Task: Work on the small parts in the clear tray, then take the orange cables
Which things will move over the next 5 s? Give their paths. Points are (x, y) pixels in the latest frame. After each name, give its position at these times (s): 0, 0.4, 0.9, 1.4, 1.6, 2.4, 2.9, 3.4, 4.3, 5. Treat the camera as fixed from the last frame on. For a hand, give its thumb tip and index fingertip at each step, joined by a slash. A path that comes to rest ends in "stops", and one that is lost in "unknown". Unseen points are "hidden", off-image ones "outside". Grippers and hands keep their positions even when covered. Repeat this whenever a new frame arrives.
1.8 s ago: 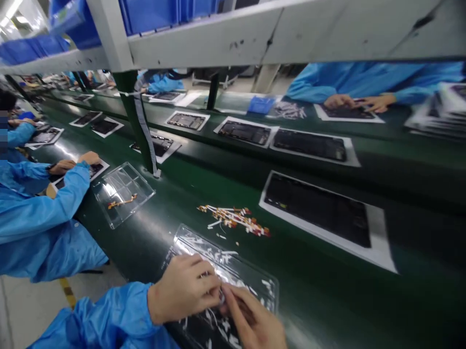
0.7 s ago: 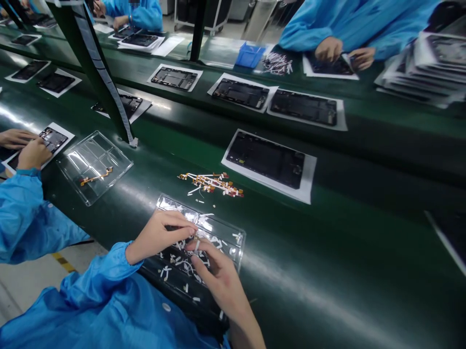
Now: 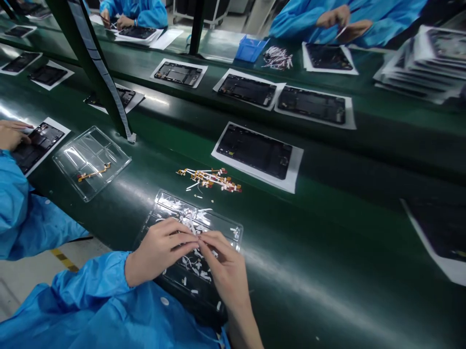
orange flex cable: (199, 239) (195, 239) (191, 239) (257, 258) (239, 267) (195, 242) (194, 242) (197, 233) stops
left hand: (195, 243)/(198, 238) (190, 239)/(195, 234) (188, 237)/(192, 237) (166, 215)/(169, 218) (180, 230)/(184, 225) (191, 242)/(193, 245) (195, 237)/(193, 240) (196, 232)/(196, 245) (190, 233)/(194, 238) (192, 236)/(197, 243)
right hand: (199, 241)/(191, 238) (195, 244)/(186, 235) (196, 246)/(187, 239) (248, 261)/(250, 236) (229, 269)/(239, 234) (201, 248)/(195, 247) (199, 246)/(195, 253) (198, 242)/(196, 234) (202, 239)/(198, 238) (198, 241)/(197, 233)

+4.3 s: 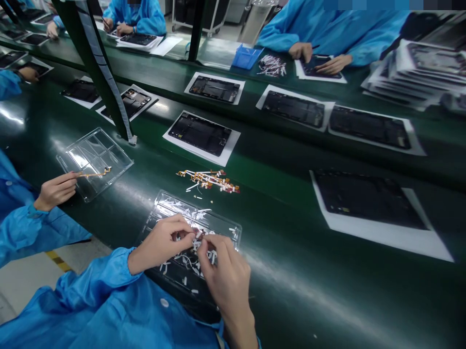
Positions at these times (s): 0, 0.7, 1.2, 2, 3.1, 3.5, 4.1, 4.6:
orange flex cable: (198, 236) (197, 235) (199, 238) (132, 217) (92, 163) stops
orange flex cable: hidden hidden hidden hidden (204, 181) (225, 164) (206, 232) (207, 235)
left hand: (193, 235)/(197, 240) (195, 238)/(199, 245) (197, 241)/(201, 249) (133, 227)/(138, 216) (149, 214)/(146, 228) (169, 222)/(168, 232) (205, 231)/(205, 224) (202, 229)/(208, 235)
right hand: (205, 241)/(201, 240) (201, 242)/(199, 235) (203, 240)/(201, 240) (125, 218)/(126, 218) (205, 174)/(207, 179) (227, 173)/(225, 172) (208, 237)/(204, 237) (210, 237)/(206, 239)

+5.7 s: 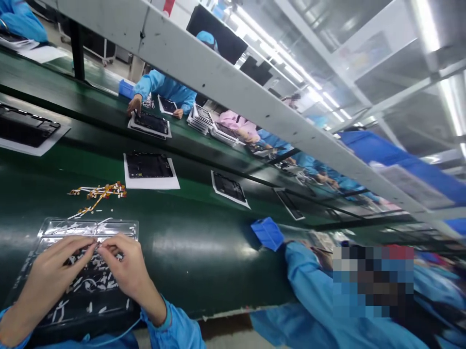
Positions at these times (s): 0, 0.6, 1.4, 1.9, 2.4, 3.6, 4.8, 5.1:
orange flex cable: (98, 245) (91, 243) (95, 242) (89, 242) (86, 244) (89, 244) (86, 245) (92, 245)
left hand: (85, 253)/(94, 247) (86, 239)/(92, 239) (90, 250)/(88, 244) (79, 245)/(84, 241) (81, 243)/(85, 243) (84, 247)/(86, 246) (81, 243)/(85, 239) (78, 234)/(86, 234)

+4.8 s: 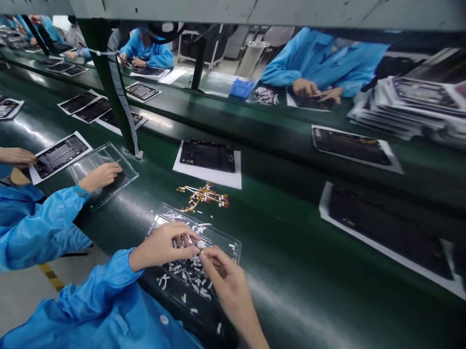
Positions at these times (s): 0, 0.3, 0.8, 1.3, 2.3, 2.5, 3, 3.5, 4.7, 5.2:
orange flex cable: (199, 250) (205, 254) (202, 252) (199, 255) (202, 253) (203, 255) (210, 256) (205, 261) (208, 259) (203, 253)
left hand: (196, 246)/(198, 244) (195, 236)/(199, 239) (197, 249)/(200, 248) (192, 246)/(194, 248) (196, 239)/(201, 237) (204, 256)/(202, 258) (178, 228)/(180, 231) (199, 258)/(201, 260) (201, 267)/(204, 264) (205, 270)/(204, 268)
right hand: (201, 253)/(199, 258) (204, 253)/(201, 255) (204, 252)/(197, 251) (202, 254)/(196, 256) (203, 258)/(198, 259) (203, 261)/(197, 261) (224, 263)/(215, 263) (199, 266)/(199, 241) unknown

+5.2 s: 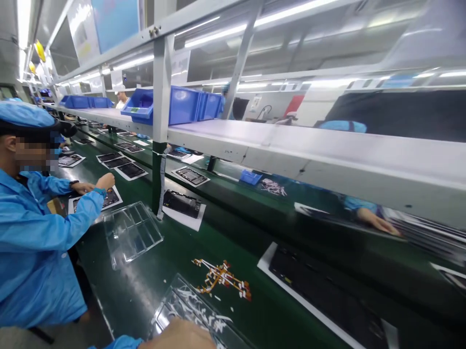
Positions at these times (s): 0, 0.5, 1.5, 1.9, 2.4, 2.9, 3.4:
orange flex cable: outside (212, 348) (189, 345) (156, 262) (133, 229) (137, 236) (137, 236)
left hand: outside (207, 348)/outside (180, 337)/(194, 304) (152, 259)/(155, 256) (126, 230)/(122, 229) (132, 235)/(133, 234) (205, 251)/(207, 254)

